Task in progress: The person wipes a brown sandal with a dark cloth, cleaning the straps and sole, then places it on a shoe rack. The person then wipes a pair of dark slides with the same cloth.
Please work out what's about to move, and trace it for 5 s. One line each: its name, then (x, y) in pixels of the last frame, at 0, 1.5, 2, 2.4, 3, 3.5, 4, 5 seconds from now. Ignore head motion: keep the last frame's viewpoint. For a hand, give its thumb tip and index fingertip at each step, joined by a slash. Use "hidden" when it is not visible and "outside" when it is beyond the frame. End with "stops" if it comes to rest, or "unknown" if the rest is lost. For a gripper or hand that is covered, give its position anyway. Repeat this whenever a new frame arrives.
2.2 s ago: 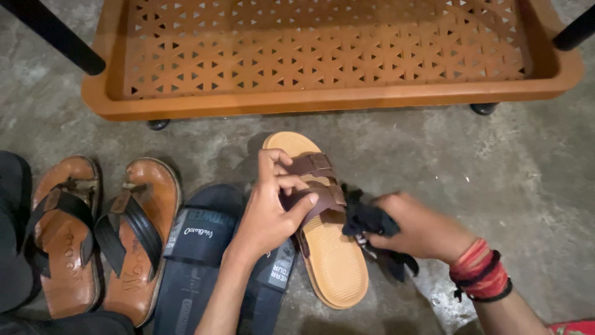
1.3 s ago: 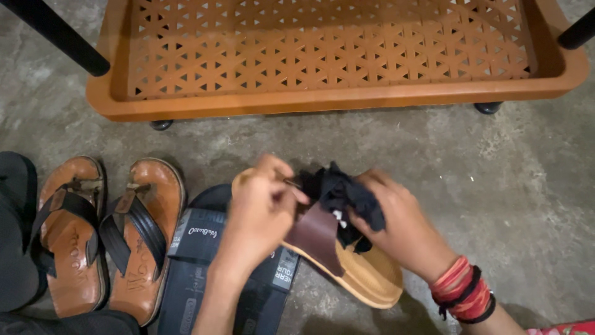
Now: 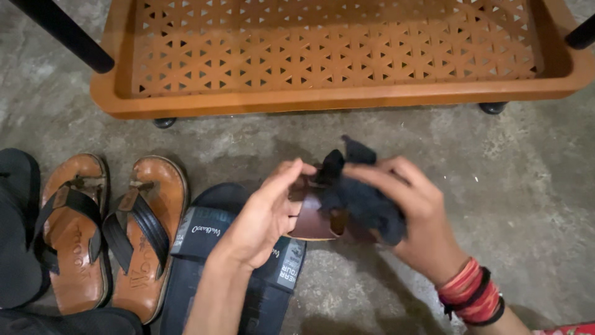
brown two-strap sandal with tan sole: (335, 209) (352, 211) (351, 209) (349, 206) (355, 205) (353, 205) (354, 204) (352, 200)
dark cloth: (361, 195) (361, 253) (367, 234) (359, 195) (348, 254) (306, 233) (365, 241) (313, 233)
left hand: (293, 165)/(314, 173) (245, 150)/(298, 168) (251, 151)/(302, 172) (255, 153)/(302, 172) (262, 154)/(305, 172) (258, 151)/(304, 162) (257, 151)/(301, 167) (262, 157)/(307, 166)
right hand: (366, 215)/(353, 169) (361, 279)/(355, 243) (363, 249)/(367, 219) (368, 210)/(361, 177) (360, 270)/(357, 249) (333, 249)/(309, 224) (378, 246)/(380, 222) (316, 263)/(301, 222)

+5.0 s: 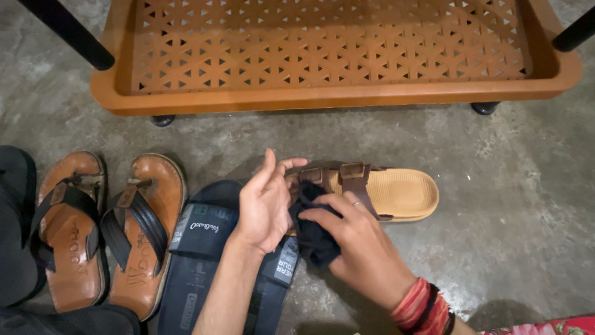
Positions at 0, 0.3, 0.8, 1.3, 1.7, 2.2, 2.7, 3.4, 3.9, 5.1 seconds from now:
dark cloth: (314, 225) (311, 222) (311, 246) (358, 189) (360, 211) (363, 234) (344, 239) (394, 193) (428, 156) (398, 194)
left hand: (265, 151)/(308, 161) (268, 150)/(310, 162) (266, 148)/(309, 160) (270, 151)/(311, 163) (261, 149)/(307, 159) (262, 149)/(308, 163) (266, 150)/(308, 165) (299, 166)/(309, 170) (301, 167)/(310, 169) (352, 205)/(337, 192)
right hand: (317, 254)/(303, 213) (302, 251)/(305, 206) (320, 270)/(304, 249) (362, 207)/(355, 170) (374, 232)/(353, 210) (373, 241)/(357, 219) (359, 238)/(350, 221) (384, 189)/(393, 166) (436, 164)/(445, 126) (409, 200)/(408, 178)

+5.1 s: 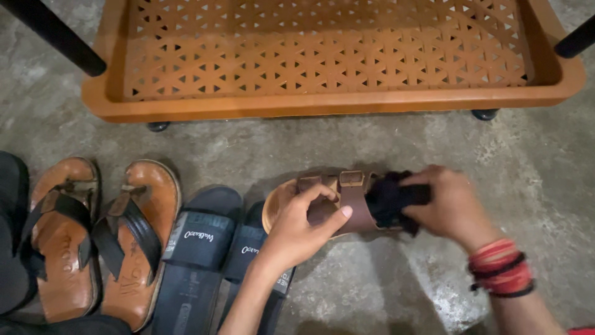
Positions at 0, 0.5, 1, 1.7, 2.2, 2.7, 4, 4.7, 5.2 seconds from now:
brown two-strap sandal with tan sole: (350, 205) (350, 200) (350, 204) (315, 205) (314, 213) (315, 214) (319, 212) (330, 216) (331, 227)
dark cloth: (395, 200) (397, 196) (394, 198) (360, 208) (368, 227) (393, 240) (383, 202) (363, 193) (387, 190)
left hand: (348, 213)/(333, 199) (362, 216)/(340, 197) (360, 221)/(345, 214) (334, 210)/(313, 201) (333, 201)/(309, 192) (333, 205)/(309, 193) (261, 180)/(259, 164) (305, 192)/(288, 166) (352, 224)/(321, 200)
right hand: (406, 207)/(405, 184) (384, 201)/(396, 174) (397, 209)/(398, 183) (360, 216)/(356, 193) (371, 239)/(363, 213) (395, 251)/(381, 222) (381, 217)/(381, 195) (365, 199)/(364, 183) (392, 191)/(392, 169)

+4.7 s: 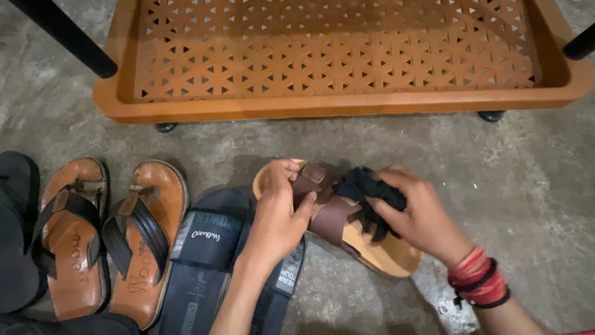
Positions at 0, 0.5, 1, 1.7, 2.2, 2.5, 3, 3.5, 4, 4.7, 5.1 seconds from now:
brown two-strap sandal with tan sole: (337, 219) (338, 230) (346, 210) (314, 230) (321, 229) (324, 228) (335, 217) (328, 219) (316, 216) (302, 203) (301, 200)
dark cloth: (370, 196) (393, 193) (404, 196) (371, 229) (398, 192) (376, 192) (386, 184) (383, 208) (377, 197) (366, 208) (380, 191)
left hand: (312, 194)/(295, 168) (359, 227)/(328, 203) (360, 233)/(338, 197) (292, 201)/(302, 186) (316, 219)/(314, 176) (360, 260)/(327, 251) (306, 176)/(337, 172) (303, 176)/(336, 173) (298, 166)/(330, 173) (258, 156)/(329, 168) (220, 152)/(317, 165)
right hand: (372, 202)/(371, 186) (399, 194)/(399, 172) (397, 194)/(391, 182) (360, 233)/(366, 220) (392, 190)/(394, 179) (372, 192)/(377, 175) (385, 185)/(386, 168) (379, 211)/(380, 192) (361, 209)/(374, 185) (362, 215)/(361, 194) (380, 199)/(382, 177)

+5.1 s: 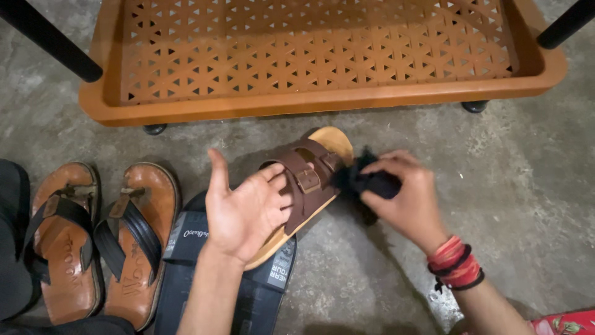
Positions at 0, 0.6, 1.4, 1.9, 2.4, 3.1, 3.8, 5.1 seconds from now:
brown two-strap sandal with tan sole: (288, 195) (286, 200) (298, 218) (291, 221) (293, 220) (297, 219) (293, 216) (295, 211)
dark cloth: (366, 183) (349, 219) (382, 176) (371, 190) (372, 185) (370, 175) (375, 187) (366, 178)
left hand: (206, 151)/(304, 160) (228, 152)/(307, 164) (280, 168)/(317, 183) (288, 177)/(324, 189) (290, 174)/(325, 194) (297, 179)/(321, 187) (269, 164)/(299, 174) (260, 163)/(320, 172)
right hand: (367, 191)/(368, 170) (349, 221)/(346, 202) (383, 183)/(378, 156) (378, 200)/(367, 182) (378, 193)/(367, 176) (382, 189)/(367, 167) (382, 200)/(372, 176) (379, 199)/(370, 169)

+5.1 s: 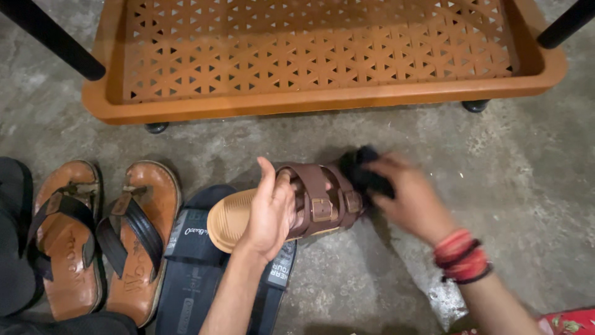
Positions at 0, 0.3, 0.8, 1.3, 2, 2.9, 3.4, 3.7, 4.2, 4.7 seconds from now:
brown two-strap sandal with tan sole: (294, 207) (291, 206) (291, 208) (291, 202) (290, 203) (290, 201) (288, 189) (292, 189) (290, 187) (287, 193)
dark cloth: (364, 175) (369, 197) (336, 191) (334, 248) (356, 252) (323, 227) (360, 192) (304, 252) (369, 170) (352, 207)
left hand: (259, 159)/(319, 169) (259, 160)/(314, 172) (266, 167)/(295, 167) (258, 163)/(295, 165) (316, 203)/(304, 170) (298, 178)/(304, 172) (263, 170)/(283, 155) (269, 167)/(288, 154) (247, 166)/(281, 156) (236, 164)/(292, 155)
right hand: (376, 196)/(368, 166) (374, 209)/(372, 189) (336, 211)/(341, 181) (349, 273)/(339, 252) (364, 267)/(351, 249) (327, 248)/(325, 225) (353, 198)/(362, 178) (304, 277)/(304, 253) (368, 173)/(377, 158) (339, 203)/(348, 192)

